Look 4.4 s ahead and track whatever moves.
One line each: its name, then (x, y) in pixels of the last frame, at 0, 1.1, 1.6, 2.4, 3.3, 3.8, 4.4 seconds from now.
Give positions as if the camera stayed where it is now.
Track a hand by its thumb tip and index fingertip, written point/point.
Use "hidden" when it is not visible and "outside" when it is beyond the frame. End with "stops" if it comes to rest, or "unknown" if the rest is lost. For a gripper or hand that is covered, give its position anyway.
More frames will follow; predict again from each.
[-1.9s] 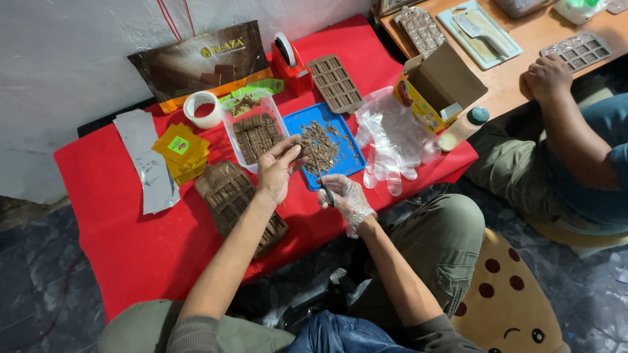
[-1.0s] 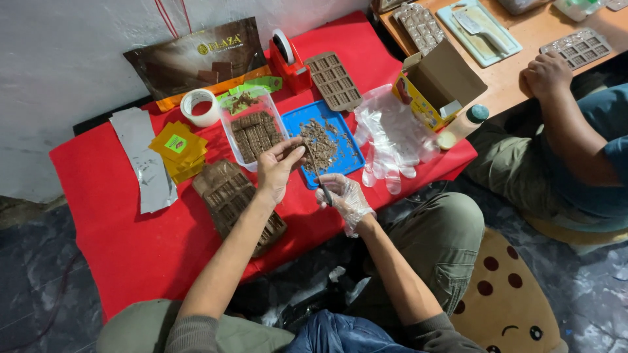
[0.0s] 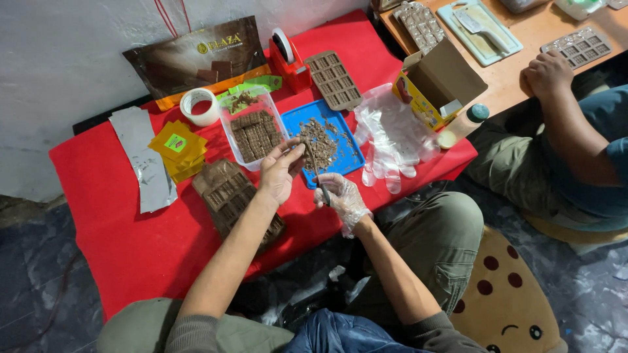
black-handled scissors: (319, 181) (331, 171) (320, 184) (321, 183) (321, 182) (321, 180) (318, 185)
right hand: (312, 192)/(315, 179) (324, 176)/(327, 169) (312, 193)/(315, 180) (315, 195)/(318, 181) (314, 193)/(314, 182) (314, 193)/(316, 180) (310, 198)/(313, 183)

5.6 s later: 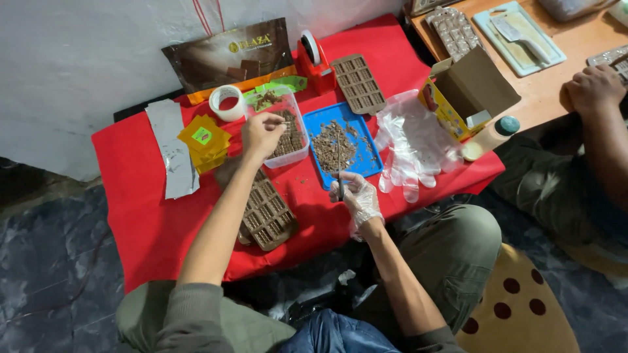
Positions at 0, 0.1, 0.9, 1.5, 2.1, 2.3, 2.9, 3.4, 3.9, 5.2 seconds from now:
black-handled scissors: (339, 176) (340, 175) (351, 171) (367, 172) (365, 171) (363, 173) (349, 180) stops
left hand: (284, 128)/(283, 119) (285, 125)/(284, 118) (300, 114)/(297, 109) (343, 199)/(341, 189) (336, 165)/(339, 153) (335, 158)/(341, 152) (341, 148)/(334, 142) stops
right hand: (332, 183)/(335, 174) (331, 182)/(335, 173) (344, 176)/(349, 169) (357, 177)/(362, 170) (354, 179)/(358, 171) (353, 180)/(356, 172) (342, 186)/(345, 180) stops

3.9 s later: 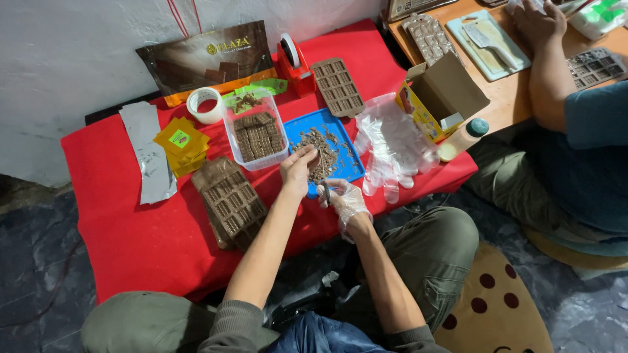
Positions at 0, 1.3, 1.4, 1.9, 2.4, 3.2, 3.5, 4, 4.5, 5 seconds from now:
black-handled scissors: (324, 181) (323, 181) (323, 183) (323, 181) (330, 182) (339, 179) (332, 181) stops
left hand: (316, 150)/(310, 147) (317, 151)/(311, 148) (318, 150)/(312, 148) (318, 150)/(312, 148) (308, 160)/(309, 151) (320, 160)/(323, 155) (316, 154)/(317, 147) (315, 157)/(317, 148) (319, 167)/(320, 164) (320, 155)/(319, 151)
right hand: (317, 189)/(320, 181) (316, 189)/(319, 182) (316, 190)/(320, 183) (314, 188)/(317, 182) (329, 186)/(328, 179) (329, 179)/(333, 176) (322, 183)/(326, 180) (325, 185)/(325, 180) stops

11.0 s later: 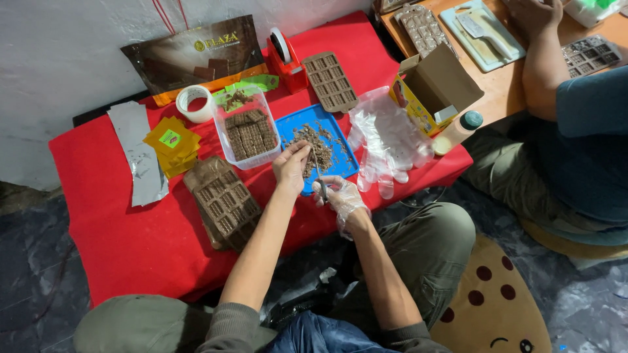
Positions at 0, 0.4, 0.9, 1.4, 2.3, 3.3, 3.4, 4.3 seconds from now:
bunch of chocolate scraps: (305, 154) (305, 156) (305, 157) (305, 157) (306, 155) (320, 133) (320, 134) (311, 148)
left hand: (310, 146)/(303, 141) (307, 146)/(303, 144) (308, 146)/(304, 146) (309, 146)/(304, 146) (306, 147)/(303, 146) (322, 138)/(322, 125) (322, 139)/(323, 129) (314, 146)/(314, 139)
right hand: (309, 185)/(313, 181) (311, 184)/(315, 180) (312, 185)/(317, 180) (310, 184)/(315, 179) (310, 187)/(314, 182) (318, 176)/(324, 172) (316, 176)/(323, 172) (313, 179)/(317, 175)

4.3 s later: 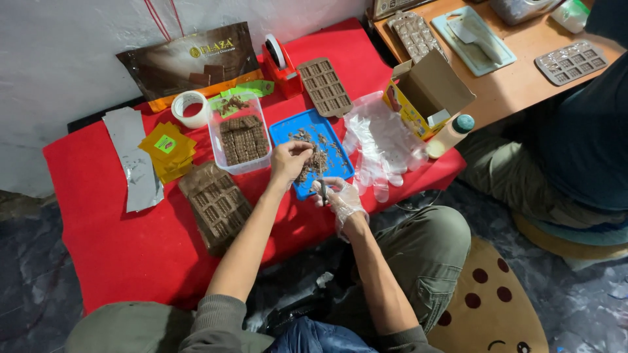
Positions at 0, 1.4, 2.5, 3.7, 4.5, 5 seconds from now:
bunch of chocolate scraps: (307, 153) (303, 149) (318, 142) (305, 156) stops
left hand: (310, 151)/(310, 144) (304, 149)/(305, 139) (322, 142)/(325, 137) (310, 147)/(306, 142) (310, 148)/(306, 147) (309, 150)/(304, 149)

